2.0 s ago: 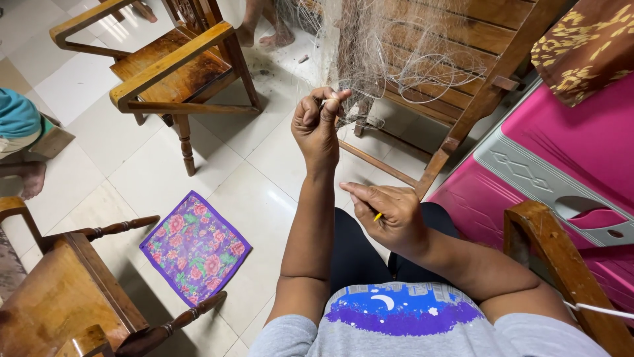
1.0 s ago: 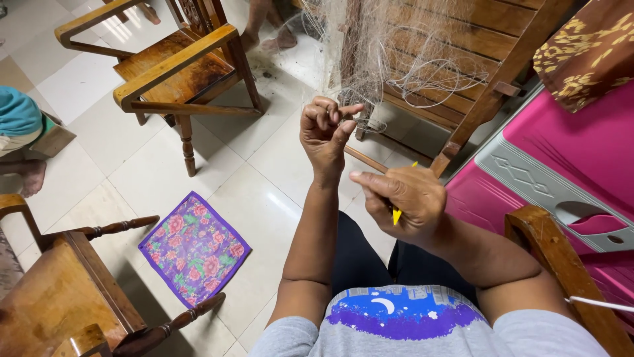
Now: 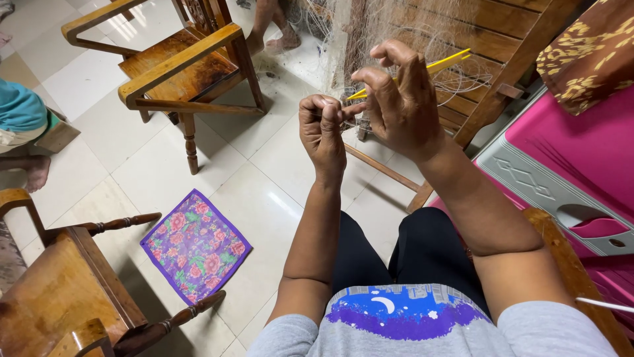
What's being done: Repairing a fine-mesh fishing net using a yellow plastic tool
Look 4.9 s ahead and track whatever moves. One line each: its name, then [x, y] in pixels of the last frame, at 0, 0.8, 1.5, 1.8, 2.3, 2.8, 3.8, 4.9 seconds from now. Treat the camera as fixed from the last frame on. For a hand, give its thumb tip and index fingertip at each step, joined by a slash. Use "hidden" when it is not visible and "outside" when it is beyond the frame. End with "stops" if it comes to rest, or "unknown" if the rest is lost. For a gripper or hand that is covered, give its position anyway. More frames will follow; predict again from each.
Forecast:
yellow plastic netting needle: [409, 73] [379, 96] [444, 86] [467, 114] [447, 162] [406, 138] [379, 127] [449, 149]
left hand: [330, 106]/[328, 108] [338, 108]/[335, 101] [333, 110]/[326, 107] [328, 111]/[321, 112] [326, 117]/[314, 121] [321, 159]/[327, 135] [311, 130]/[344, 139] [330, 128]/[323, 132]
right hand: [370, 81]/[360, 74] [342, 117]/[337, 108] [394, 81]/[387, 64] [407, 136]/[398, 127] [399, 202]/[394, 193] [402, 125]/[367, 137] [377, 130]/[382, 122] [429, 151]/[416, 142]

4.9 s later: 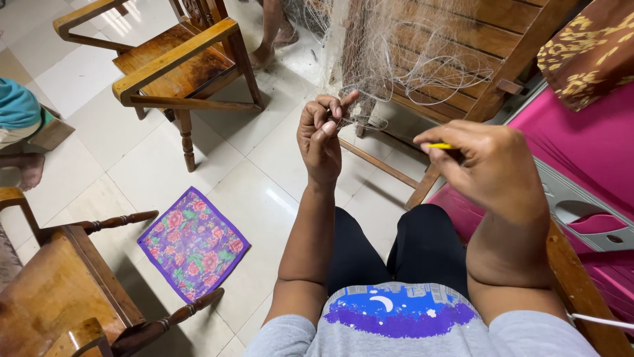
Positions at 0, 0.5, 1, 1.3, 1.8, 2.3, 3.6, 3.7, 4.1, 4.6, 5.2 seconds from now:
yellow plastic netting needle: [451, 147] [438, 139] [453, 156] [491, 138] [428, 135] [420, 155] [423, 132] [418, 128] [403, 125] [435, 117] [428, 112]
left hand: [330, 125]/[322, 129] [323, 110]/[320, 125] [324, 110]/[314, 124] [318, 112]/[315, 124] [351, 131]/[326, 129] [366, 115]/[330, 115] [350, 122]/[326, 125] [354, 123]/[331, 129] [353, 122]/[332, 133] [355, 126]/[339, 134] [352, 128]/[339, 135]
right hand: [430, 149]/[417, 139] [411, 121]/[403, 119] [425, 139]/[417, 139] [457, 118]/[448, 117] [405, 128]/[400, 133] [404, 144]/[401, 147] [413, 126]/[408, 130] [408, 127]/[400, 127] [417, 124]/[392, 102] [413, 113]/[402, 118] [413, 115]/[398, 119]

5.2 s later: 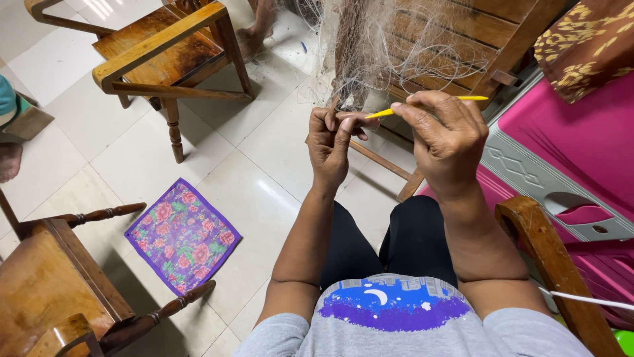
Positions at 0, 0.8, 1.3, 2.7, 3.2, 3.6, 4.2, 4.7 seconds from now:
yellow plastic netting needle: [426, 103] [375, 117] [310, 247] [383, 62] [365, 109] [496, 78] [364, 172] [382, 189]
fine-mesh fishing net: [378, 48] [379, 48] [381, 47] [373, 35] [379, 39] stops
left hand: [347, 119]/[334, 126] [347, 125]/[333, 128] [364, 120]/[338, 120] [321, 108]/[324, 109] [325, 105]/[328, 104] [335, 102]/[335, 104] [317, 124]/[326, 118] [314, 126]/[322, 121]
right hand: [410, 106]/[395, 110] [363, 128]/[358, 120] [302, 253]/[290, 254] [365, 80]/[353, 91] [340, 111]/[337, 115] [479, 89]/[494, 71] [338, 157]/[325, 144] [352, 172]/[338, 163]

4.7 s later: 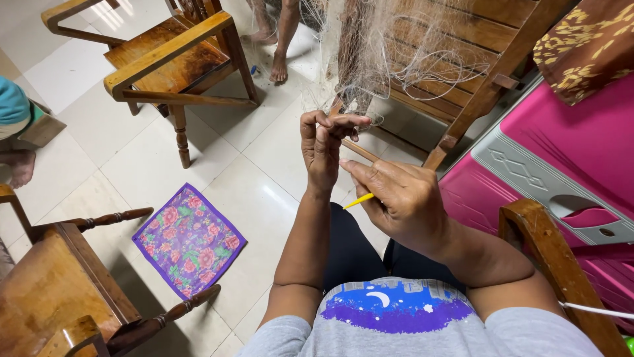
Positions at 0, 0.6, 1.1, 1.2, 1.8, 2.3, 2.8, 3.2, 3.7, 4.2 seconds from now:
yellow plastic netting needle: [381, 192] [393, 197] [399, 187] [399, 185] [392, 188] [383, 219] [391, 191] [386, 156] [385, 169] [387, 174]
fine-mesh fishing net: [381, 50] [379, 53] [377, 53] [375, 55] [369, 64] [379, 63] [381, 65] [379, 61] stops
left hand: [316, 131]/[324, 126] [312, 145]/[324, 135] [287, 171]/[307, 137] [285, 171]/[305, 137] [288, 163]/[308, 139] [359, 157]/[330, 139] [341, 184]/[331, 140] [352, 179]/[336, 137] [346, 174]/[327, 132] [341, 169]/[326, 132]
right hand: [352, 176]/[338, 167] [360, 194]/[351, 189] [365, 184]/[358, 179] [366, 181]/[358, 178] [362, 189]/[355, 187] [348, 224]/[338, 203] [364, 190]/[367, 178] [384, 146]/[373, 118] [382, 160]/[379, 122] [382, 164]/[377, 126]

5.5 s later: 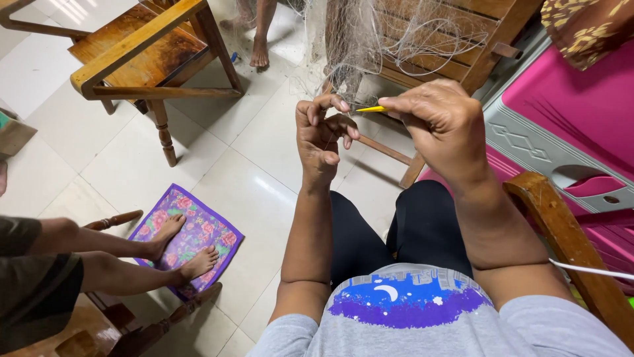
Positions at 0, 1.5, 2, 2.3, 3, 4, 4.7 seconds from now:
yellow plastic netting needle: [396, 107] [354, 140] [344, 177] [343, 211] [299, 284] [434, 70] [414, 44]
left hand: [336, 164]/[313, 122] [283, 183]/[328, 129] [335, 158]/[327, 128] [340, 131]/[323, 126] [352, 116]/[324, 120] [338, 110]/[320, 135] [338, 109]/[326, 137]
right hand: [397, 105]/[377, 105] [350, 142]/[349, 135] [343, 212]/[328, 215] [342, 256]/[325, 252] [304, 334]/[300, 341] [401, 95]/[382, 98] [383, 77]/[366, 82]

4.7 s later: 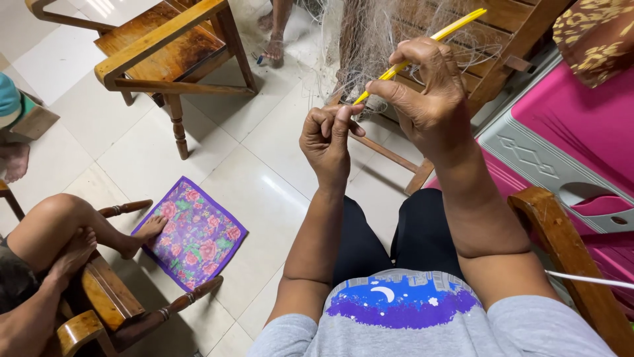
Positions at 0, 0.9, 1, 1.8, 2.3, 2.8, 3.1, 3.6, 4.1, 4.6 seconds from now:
yellow plastic netting needle: [417, 53] [345, 139] [331, 189] [394, 194] [375, 188] [397, 171] [401, 168] [411, 137] [410, 76] [406, 68]
left hand: [344, 111]/[331, 137] [349, 111]/[329, 132] [347, 106]/[330, 132] [341, 109]/[315, 131] [325, 122]/[313, 122] [299, 121]/[317, 119] [303, 112]/[313, 89] [300, 129]/[319, 104] [299, 137]/[329, 103] [296, 134]/[325, 97]
right hand: [386, 82]/[370, 86] [330, 165]/[334, 159] [321, 225]/[314, 225] [367, 179]/[360, 182] [355, 177]/[343, 168] [368, 172]/[357, 164] [371, 171]/[364, 165] [394, 135]/[398, 92] [370, 80]/[360, 84] [361, 74]/[352, 79]

